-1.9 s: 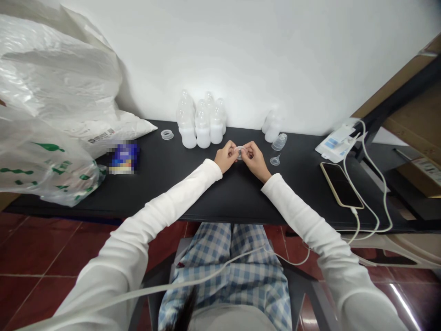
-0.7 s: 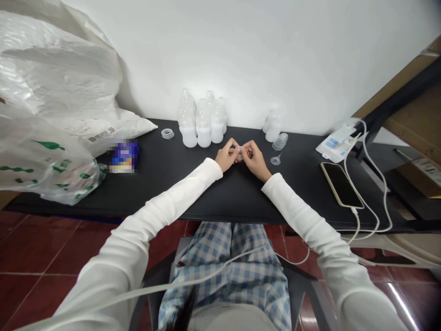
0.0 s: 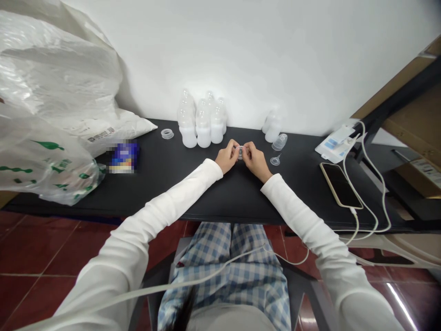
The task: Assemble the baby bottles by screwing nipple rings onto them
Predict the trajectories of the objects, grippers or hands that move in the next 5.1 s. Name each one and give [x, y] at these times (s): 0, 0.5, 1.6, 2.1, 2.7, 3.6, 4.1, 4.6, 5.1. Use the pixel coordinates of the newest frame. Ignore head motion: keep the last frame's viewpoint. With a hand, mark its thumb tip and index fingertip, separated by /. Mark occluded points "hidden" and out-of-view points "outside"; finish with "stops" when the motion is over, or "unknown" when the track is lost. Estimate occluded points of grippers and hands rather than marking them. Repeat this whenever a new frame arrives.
clear screw ring with nipple: [240, 152] [241, 153] [241, 149] [241, 148] [241, 149] [241, 148] [254, 140] [296, 129] [267, 134]
short frosted baby bottle: [273, 129] [273, 129] [273, 129] [273, 129] [273, 129] [273, 129] [273, 129] [274, 126] [252, 134]
left hand: [241, 149]/[238, 150] [241, 150]/[238, 150] [244, 150]/[239, 146] [242, 151]/[237, 148] [244, 153]/[237, 148] [243, 145]/[239, 145] [243, 148]/[241, 140] [282, 132]/[271, 126] [257, 143]/[248, 131]
right hand: [239, 149]/[244, 151] [241, 149]/[244, 151] [242, 149]/[245, 147] [241, 150]/[245, 148] [242, 148]/[245, 148] [247, 145]/[248, 143] [257, 135]/[261, 138] [304, 126]/[305, 126] [273, 130]/[274, 130]

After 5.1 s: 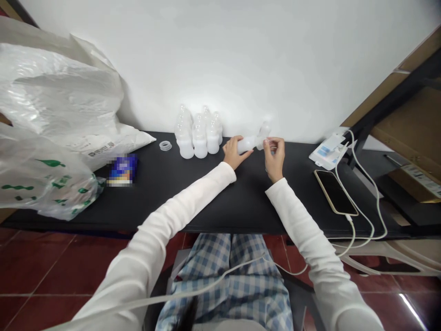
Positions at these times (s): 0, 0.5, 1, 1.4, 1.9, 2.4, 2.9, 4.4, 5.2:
clear screw ring with nipple: [261, 143] [244, 155] [245, 157] [249, 160] [244, 154] [244, 154] [245, 157] [248, 161] [250, 156]
short frosted baby bottle: [246, 144] [230, 157] [232, 158] [235, 159] [232, 155] [231, 154] [233, 156] [234, 164] [238, 157]
clear bottle cap: [275, 149] [275, 149] [275, 149] [275, 149] [275, 149] [275, 149] [275, 149] [255, 160] [255, 155]
left hand: [252, 152]/[244, 140] [235, 163]/[231, 149] [236, 165]/[233, 151] [236, 166]/[237, 151] [235, 163]/[233, 148] [235, 162]/[234, 148] [234, 160]/[238, 152] [240, 165]/[239, 160] [243, 163]/[239, 150]
right hand: [266, 140]/[267, 140] [246, 156]/[246, 152] [246, 155]/[247, 153] [249, 151]/[250, 165] [248, 155]/[246, 153] [241, 161]/[243, 149] [241, 163]/[243, 156] [251, 153]/[251, 154] [255, 146]/[254, 147]

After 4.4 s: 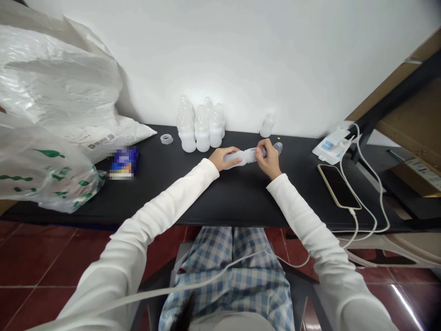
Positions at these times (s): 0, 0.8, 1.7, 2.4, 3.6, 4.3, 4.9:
clear screw ring with nipple: [251, 155] [253, 150] [235, 129] [231, 124] [226, 119] stops
short frosted baby bottle: [237, 158] [241, 151] [234, 139] [230, 133] [226, 132] stops
clear bottle cap: [258, 154] [259, 149] [236, 122] [232, 118] [227, 113] stops
clear silicone nipple: hidden hidden [273, 163] [260, 155] [254, 148] [254, 148] [248, 150]
translucent screw ring: [166, 139] [166, 139] [166, 139] [166, 139] [166, 139] [164, 137] [235, 149]
left hand: [243, 159]/[241, 154] [246, 157]/[242, 144] [238, 143]/[232, 137] [233, 140]/[232, 141] [212, 144]/[216, 142] [173, 145]/[167, 137] [229, 140]/[228, 144]
right hand: [255, 147]/[254, 148] [259, 140]/[257, 141] [273, 147]/[278, 161] [260, 160]/[263, 152] [252, 145]/[257, 146] [254, 145]/[254, 146] [251, 150]/[249, 147]

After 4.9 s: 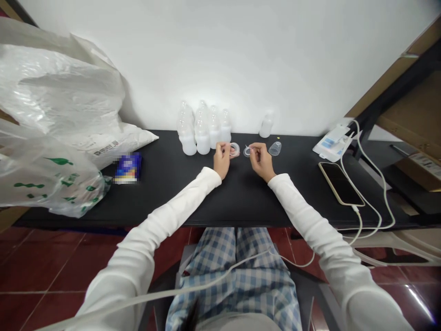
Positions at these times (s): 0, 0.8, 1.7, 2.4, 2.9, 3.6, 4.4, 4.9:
translucent screw ring: [234, 150] [243, 150] [242, 154] [242, 151] [243, 151] [243, 154] stops
left hand: [228, 142]/[228, 146] [245, 148]/[243, 146] [245, 152]/[241, 151] [246, 154]/[238, 149] [244, 153]/[238, 150] [244, 151]/[238, 153] [244, 153]/[238, 154] [242, 156]/[237, 153]
right hand: [251, 150]/[249, 147] [245, 151]/[248, 145] [242, 152]/[246, 153] [241, 153]/[245, 149] [241, 152]/[247, 150] [244, 150]/[247, 152] [243, 151]/[246, 152] [242, 153]/[246, 152]

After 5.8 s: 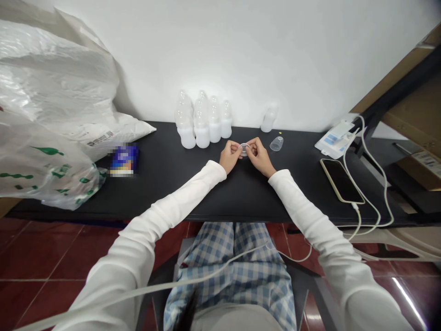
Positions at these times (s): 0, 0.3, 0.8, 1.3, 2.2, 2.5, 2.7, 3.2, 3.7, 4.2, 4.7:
clear silicone nipple: [244, 149] [244, 150] [245, 141] [264, 139] [286, 135] [268, 136] [257, 140] [251, 148] stops
translucent screw ring: [244, 149] [244, 150] [243, 146] [260, 139] [282, 134] [265, 136] [254, 140] [247, 148] stops
tall frosted baby bottle: [269, 118] [269, 118] [269, 118] [269, 118] [264, 131] [247, 142] [237, 142] [231, 146] stops
left hand: [244, 147]/[239, 148] [246, 148]/[239, 150] [242, 145]/[238, 143] [243, 150]/[245, 142] [265, 139]/[260, 131] [244, 152]/[240, 142] [232, 147]/[231, 135] [226, 138]/[222, 142] stops
right hand: [243, 146]/[248, 147] [243, 147]/[249, 149] [249, 141]/[248, 142] [263, 135]/[267, 137] [288, 132]/[289, 133] [271, 133]/[270, 134] [257, 138]/[258, 139] [250, 150]/[251, 147] [250, 152]/[248, 149] [248, 148]/[248, 151] [249, 145]/[247, 149]

